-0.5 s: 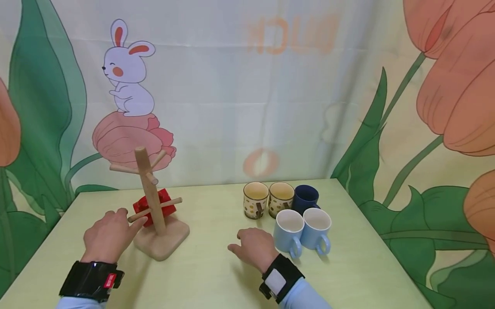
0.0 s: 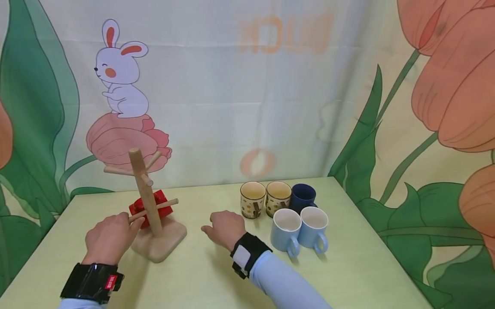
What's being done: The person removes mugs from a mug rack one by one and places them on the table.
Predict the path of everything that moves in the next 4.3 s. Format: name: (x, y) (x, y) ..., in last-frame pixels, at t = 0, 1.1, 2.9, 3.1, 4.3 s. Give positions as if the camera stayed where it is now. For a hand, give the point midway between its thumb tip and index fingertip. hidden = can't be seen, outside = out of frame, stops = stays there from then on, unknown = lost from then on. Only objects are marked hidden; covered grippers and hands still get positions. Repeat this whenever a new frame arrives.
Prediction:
red mug: (149, 208) (150, 209) (147, 208) (145, 208) (142, 225)
right hand: (208, 219) (177, 197) (152, 220) (154, 220) (175, 210)

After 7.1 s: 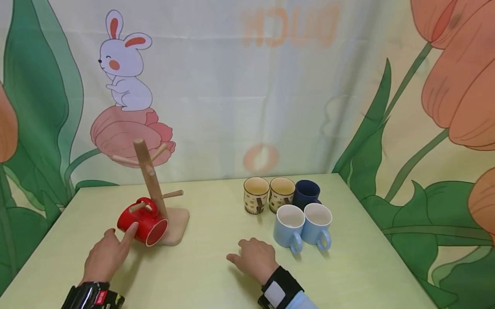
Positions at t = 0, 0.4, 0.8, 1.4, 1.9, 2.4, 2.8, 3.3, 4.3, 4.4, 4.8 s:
red mug: (143, 223) (142, 223) (143, 224) (142, 223) (137, 225) (125, 229) (122, 232) (133, 239) (190, 232) (195, 232) (207, 233)
left hand: (132, 220) (137, 220) (142, 218) (144, 212) (137, 213) (127, 215) (123, 219) (137, 223) (191, 217) (196, 217) (207, 220)

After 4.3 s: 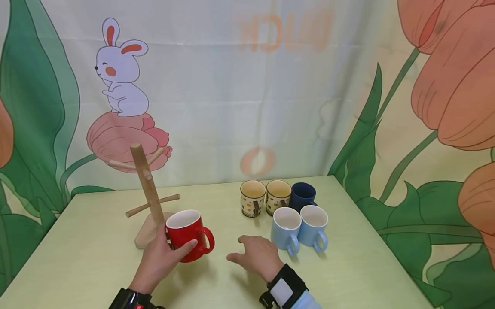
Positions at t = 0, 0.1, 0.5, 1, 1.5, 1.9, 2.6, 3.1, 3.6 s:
red mug: (187, 236) (192, 236) (205, 236) (217, 237) (217, 236) (223, 233) (251, 227) (257, 229) (259, 229)
left hand: (188, 221) (193, 221) (204, 224) (214, 226) (214, 226) (209, 226) (192, 248) stops
right hand: (230, 239) (229, 238) (224, 237) (221, 239) (223, 240) (229, 236) (251, 231) (255, 231) (256, 231)

